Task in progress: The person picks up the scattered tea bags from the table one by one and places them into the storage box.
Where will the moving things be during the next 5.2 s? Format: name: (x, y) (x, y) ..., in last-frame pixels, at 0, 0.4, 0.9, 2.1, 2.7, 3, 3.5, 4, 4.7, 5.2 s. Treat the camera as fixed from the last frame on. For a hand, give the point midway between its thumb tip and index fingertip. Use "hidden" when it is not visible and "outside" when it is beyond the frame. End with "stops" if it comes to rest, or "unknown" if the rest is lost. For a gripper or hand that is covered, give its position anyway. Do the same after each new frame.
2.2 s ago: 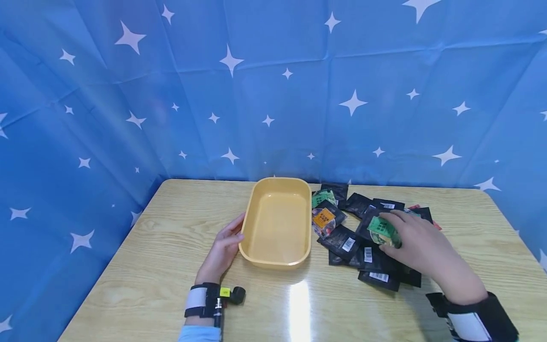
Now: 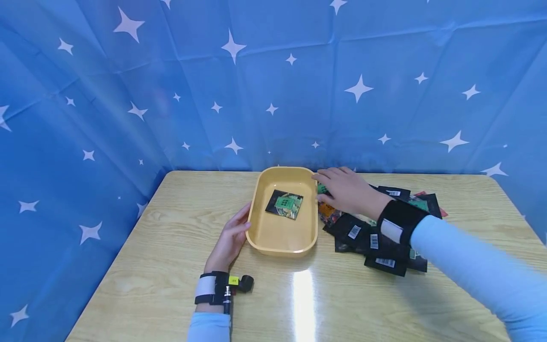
teal-label tea bag: (423, 204) (420, 206) (417, 208) (411, 189) (348, 177) (303, 200) (276, 219) (275, 225) (281, 230) (281, 230)
right hand: (312, 187) (373, 188) (408, 209) (421, 191) (347, 184) (311, 202) (288, 216) (286, 228) (293, 209) (333, 208)

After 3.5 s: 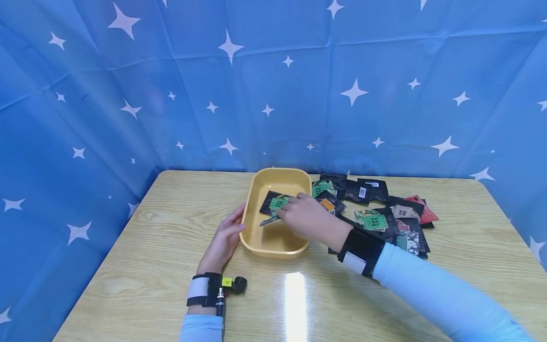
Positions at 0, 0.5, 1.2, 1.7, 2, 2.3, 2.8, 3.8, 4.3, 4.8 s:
teal-label tea bag: (271, 220) (269, 226) (276, 231) stops
green-label tea bag: (375, 222) (375, 222) (375, 222) (375, 222) (375, 222) (369, 221) (370, 218) (368, 213) (343, 188) (293, 183)
right hand: (283, 217) (280, 229) (288, 210) (327, 209) (353, 218) (362, 223) (370, 222) (366, 208) (343, 189) (299, 183)

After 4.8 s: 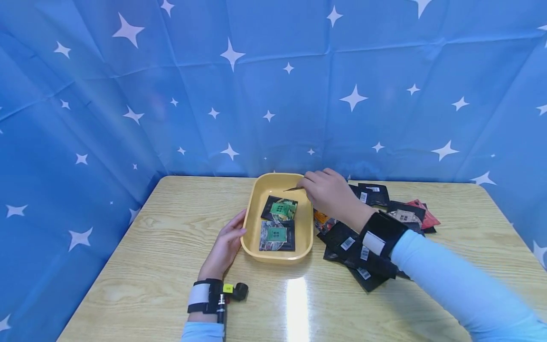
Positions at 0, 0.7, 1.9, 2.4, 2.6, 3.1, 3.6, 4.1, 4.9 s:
green-label tea bag: (294, 188) (285, 207) (290, 204) stops
black tea bag with barcode: (368, 257) hidden hidden (370, 259) (369, 259) (370, 252) (371, 233) (323, 222) (274, 245)
right hand: (300, 187) (294, 198) (337, 236) (363, 260) (368, 264) (377, 255) (376, 237) (331, 223) (279, 239)

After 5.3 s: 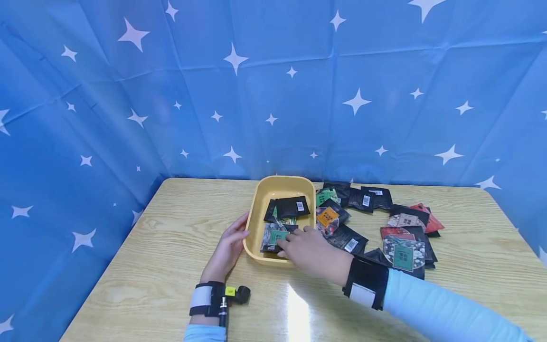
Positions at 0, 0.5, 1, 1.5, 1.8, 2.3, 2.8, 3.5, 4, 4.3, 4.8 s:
teal-label tea bag with white flowers: (404, 256) (404, 256) (404, 256) (398, 257) (396, 257) (401, 258) (402, 256) (385, 231) (339, 195) (315, 184) (282, 189)
right hand: (278, 247) (280, 246) (313, 242) (366, 250) (386, 252) (397, 257) (400, 253) (383, 226) (344, 197) (317, 185) (286, 188)

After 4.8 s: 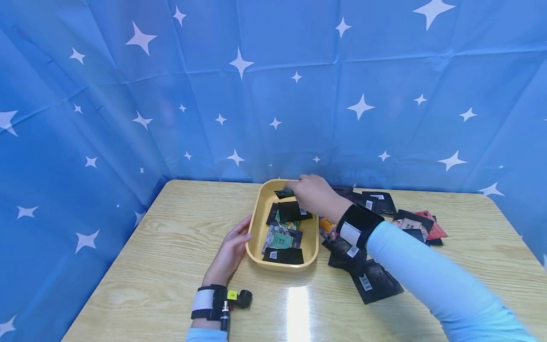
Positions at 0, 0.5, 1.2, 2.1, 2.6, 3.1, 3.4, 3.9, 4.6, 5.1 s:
teal-label tea bag with white flowers: (285, 193) (279, 210) (286, 212) stops
red and black tea bag: (409, 235) (409, 235) (409, 235) (409, 235) (394, 243) (397, 245) (399, 246) (395, 229) (337, 201) (284, 226)
right hand: (289, 191) (282, 213) (291, 204) (367, 224) (388, 238) (395, 246) (396, 244) (393, 229) (333, 204) (289, 226)

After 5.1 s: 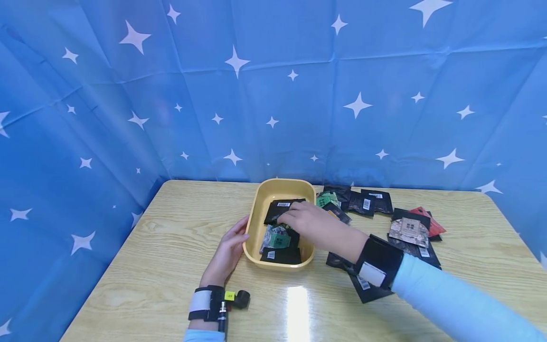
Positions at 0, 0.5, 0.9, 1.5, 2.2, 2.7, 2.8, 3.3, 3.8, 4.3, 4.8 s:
red and black tea bag: (281, 226) (261, 253) (265, 252) (277, 238) stops
beige-label tea bag: (410, 228) (410, 228) (410, 228) (410, 228) (404, 228) (400, 228) (401, 229) (401, 228) (403, 222) (401, 223) (359, 191)
right hand: (287, 226) (268, 247) (263, 250) (286, 235) (366, 222) (397, 225) (400, 226) (400, 230) (400, 227) (400, 212) (360, 196)

